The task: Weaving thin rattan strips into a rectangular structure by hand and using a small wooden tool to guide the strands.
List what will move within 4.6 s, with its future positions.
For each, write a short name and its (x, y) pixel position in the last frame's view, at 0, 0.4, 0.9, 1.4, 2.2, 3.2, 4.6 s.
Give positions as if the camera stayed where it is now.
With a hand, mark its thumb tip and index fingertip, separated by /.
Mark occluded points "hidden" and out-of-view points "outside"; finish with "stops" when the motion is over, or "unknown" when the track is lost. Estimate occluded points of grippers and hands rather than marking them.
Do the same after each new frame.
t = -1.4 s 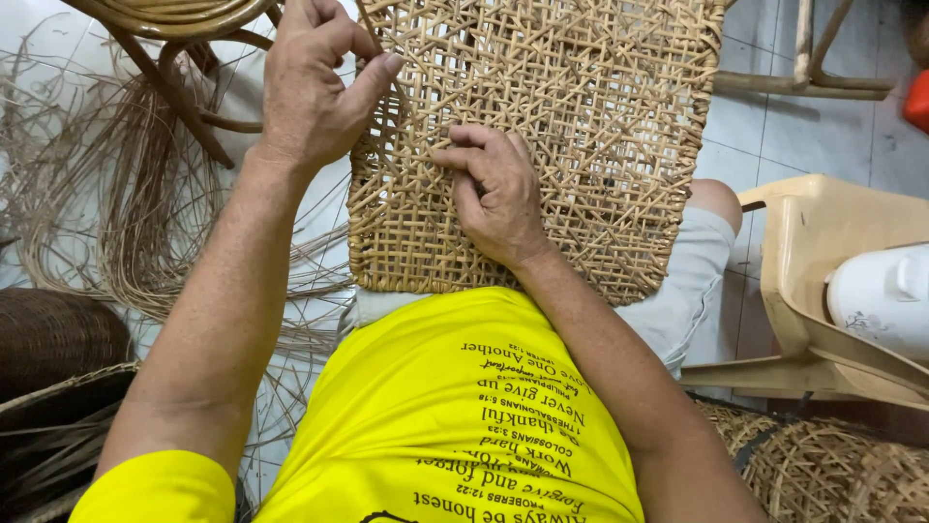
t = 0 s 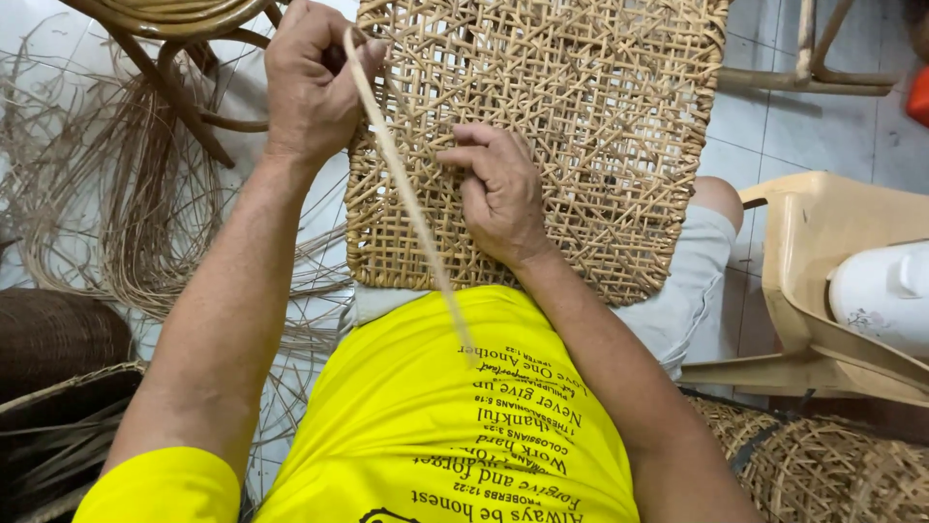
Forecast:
rectangular woven rattan panel: (534, 128) (541, 130) (544, 122) (531, 129) (522, 123) (529, 114) (492, 97)
thin rattan strip: (374, 113) (355, 31) (347, 15) (335, 19) (322, 13) (315, 41) (323, 111)
left hand: (381, 34)/(353, 56) (375, 30)/(350, 51) (367, 31)/(351, 41) (360, 31)/(347, 43) (358, 40)/(351, 53) (349, 51)/(342, 57) (352, 56)/(343, 66)
right hand: (468, 167)/(444, 158) (446, 167)/(427, 160) (525, 167)/(510, 150) (641, 223)/(682, 193) (657, 233)/(703, 198) (635, 247)/(676, 210) (454, 151)/(427, 128)

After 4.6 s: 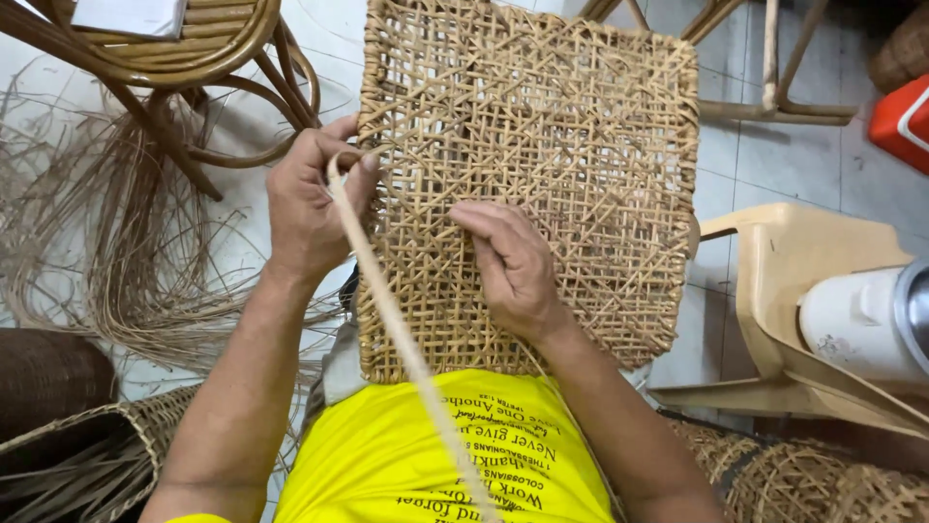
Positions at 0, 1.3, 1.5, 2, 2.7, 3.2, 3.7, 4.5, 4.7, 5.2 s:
rectangular woven rattan panel: (525, 192) (533, 212) (533, 212) (533, 212) (533, 212) (529, 197) (537, 200) stops
thin rattan strip: (345, 211) (406, 147) (422, 164) (443, 184) (513, 194) (581, 255) (619, 169) (610, 185) stops
left hand: (374, 156)/(363, 165) outside (357, 55)/(340, 66) (371, 97)/(355, 104) (386, 153)/(384, 146) (386, 182)/(385, 159) (402, 232)/(403, 195) (390, 223)/(393, 184) stops
right hand: (480, 237)/(451, 216) (462, 200)/(426, 186) (431, 186)/(425, 139) (444, 201)/(442, 185) (452, 199)/(438, 186) (496, 185)/(470, 180) (519, 185)/(499, 185) (537, 191)/(516, 190) stops

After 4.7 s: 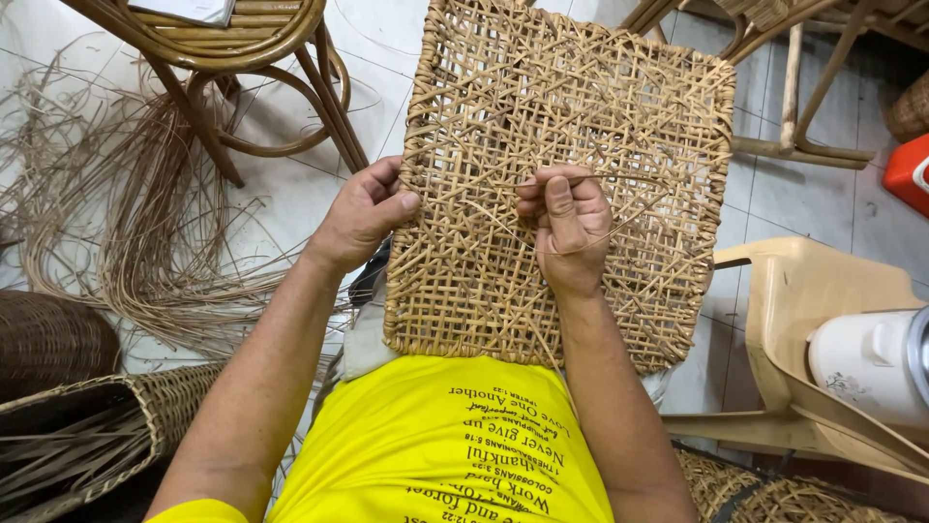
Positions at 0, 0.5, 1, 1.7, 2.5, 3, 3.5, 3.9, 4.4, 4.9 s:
thin rattan strip: (633, 177) (634, 175) (628, 178) (627, 180) (620, 182) (600, 165) (491, 291) (520, 303) (506, 305) (510, 298)
left hand: (417, 198)/(423, 165) (417, 199)/(423, 166) (423, 198)/(429, 165) (417, 204)/(424, 169) (416, 203)/(422, 168) (418, 204)/(424, 165) (419, 202)/(425, 163) (418, 201)/(414, 147) (416, 198)/(396, 132) (424, 204)/(408, 141)
right hand: (561, 179)/(541, 177) (560, 175)/(542, 174) (545, 181)/(525, 180) (542, 182)/(524, 182) (534, 187)/(517, 185) (520, 176)/(503, 175) (483, 219)/(468, 214) (456, 243)/(449, 241) (441, 246)/(438, 246) (447, 240)/(437, 237)

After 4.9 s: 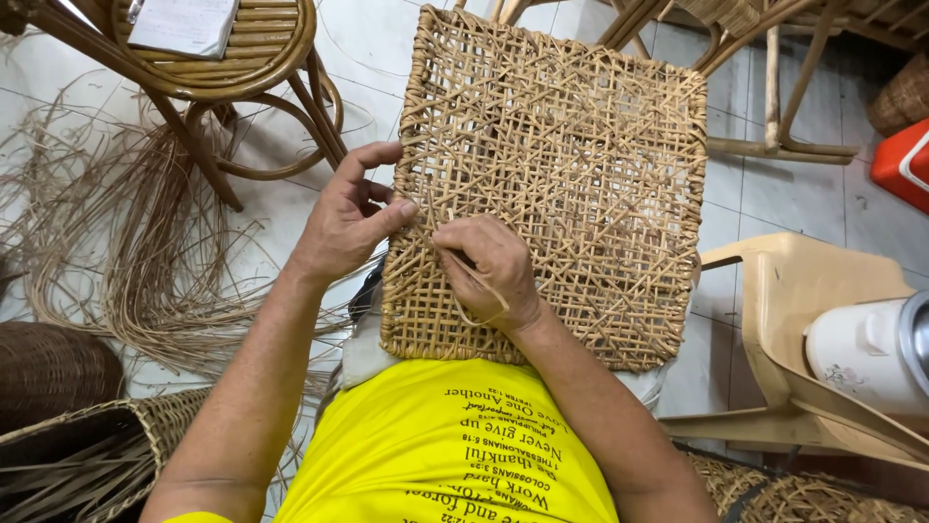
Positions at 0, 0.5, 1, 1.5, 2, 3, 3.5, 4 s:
thin rattan strip: (499, 299) (511, 299) (523, 269) (515, 282) (513, 289) (444, 301) (440, 303) (467, 298)
left hand: (414, 212)/(397, 153) (418, 216)/(435, 160) (421, 212)/(421, 165) (416, 212)/(414, 186) (416, 213)/(404, 179) (415, 213)/(426, 173) (429, 218)/(416, 176) (427, 224)/(418, 173)
right hand: (437, 246)/(427, 243) (445, 243)/(437, 242) (453, 236)/(452, 233) (447, 238)/(447, 233) (441, 243)/(440, 239) (441, 226)/(434, 223) (427, 239)/(422, 235) (428, 248)/(424, 244)

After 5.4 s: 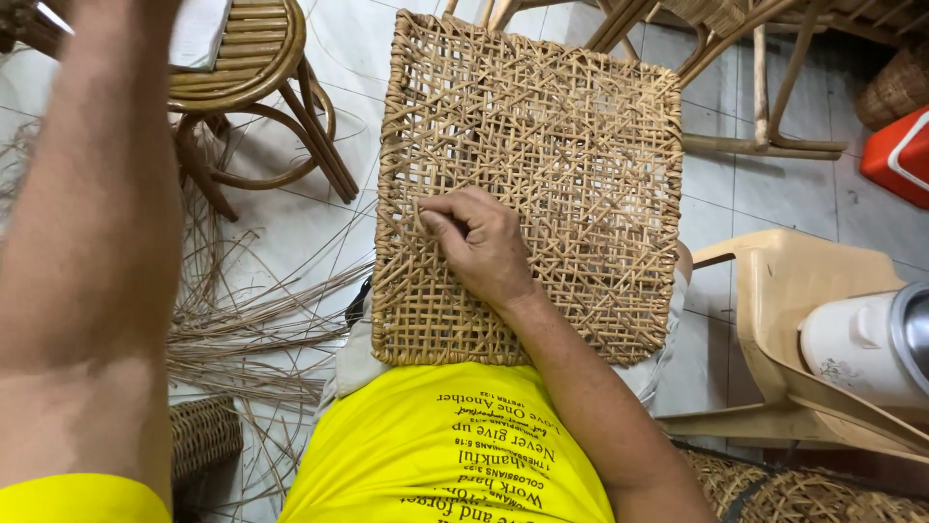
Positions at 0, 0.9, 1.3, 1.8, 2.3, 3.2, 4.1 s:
thin rattan strip: hidden (402, 156) (362, 114) (376, 153) (360, 133) (335, 115) (319, 113)
right hand: (430, 216)/(423, 206) (420, 220)/(419, 207) (431, 209)/(429, 208) (416, 211)/(413, 210) (438, 207)/(428, 199) (463, 205)/(457, 192) (469, 213)/(443, 203)

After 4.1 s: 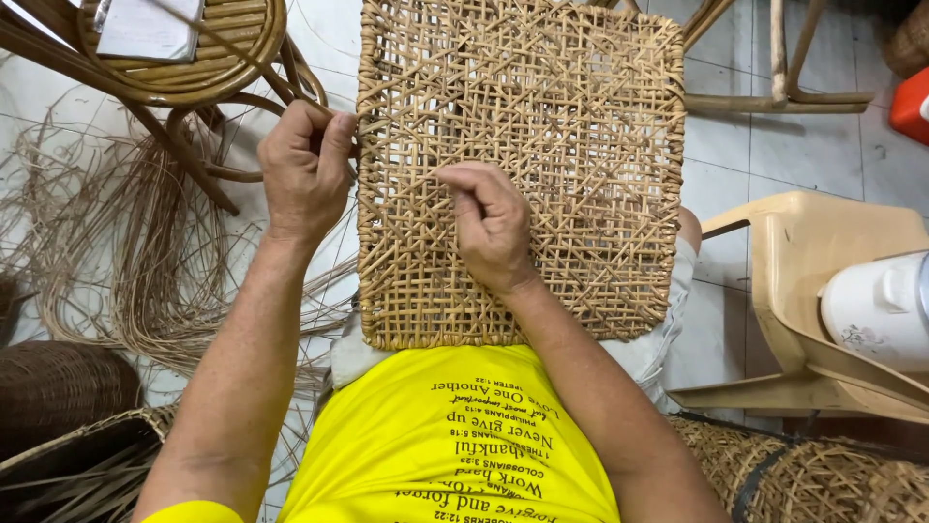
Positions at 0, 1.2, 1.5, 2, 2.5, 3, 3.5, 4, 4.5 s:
thin rattan strip: (298, 90) (305, 103) (302, 101) (285, 75) (288, 85) (288, 98) (307, 121) (339, 131) hidden
left hand: (344, 109)/(346, 133) (343, 113)/(343, 140) (341, 113)/(346, 138) (343, 103)/(343, 127) (343, 111)/(347, 135) (344, 116)/(349, 134) (353, 132)/(359, 141) (349, 130)/(317, 130) (331, 128)/(354, 135)
right hand: (461, 187)/(433, 178) (495, 176)/(486, 162) (465, 191)/(442, 185) (399, 221)/(394, 173) (426, 209)/(412, 189) (431, 207)/(414, 193) (487, 183)/(469, 166) (493, 181)/(480, 162) (495, 184)/(477, 169)

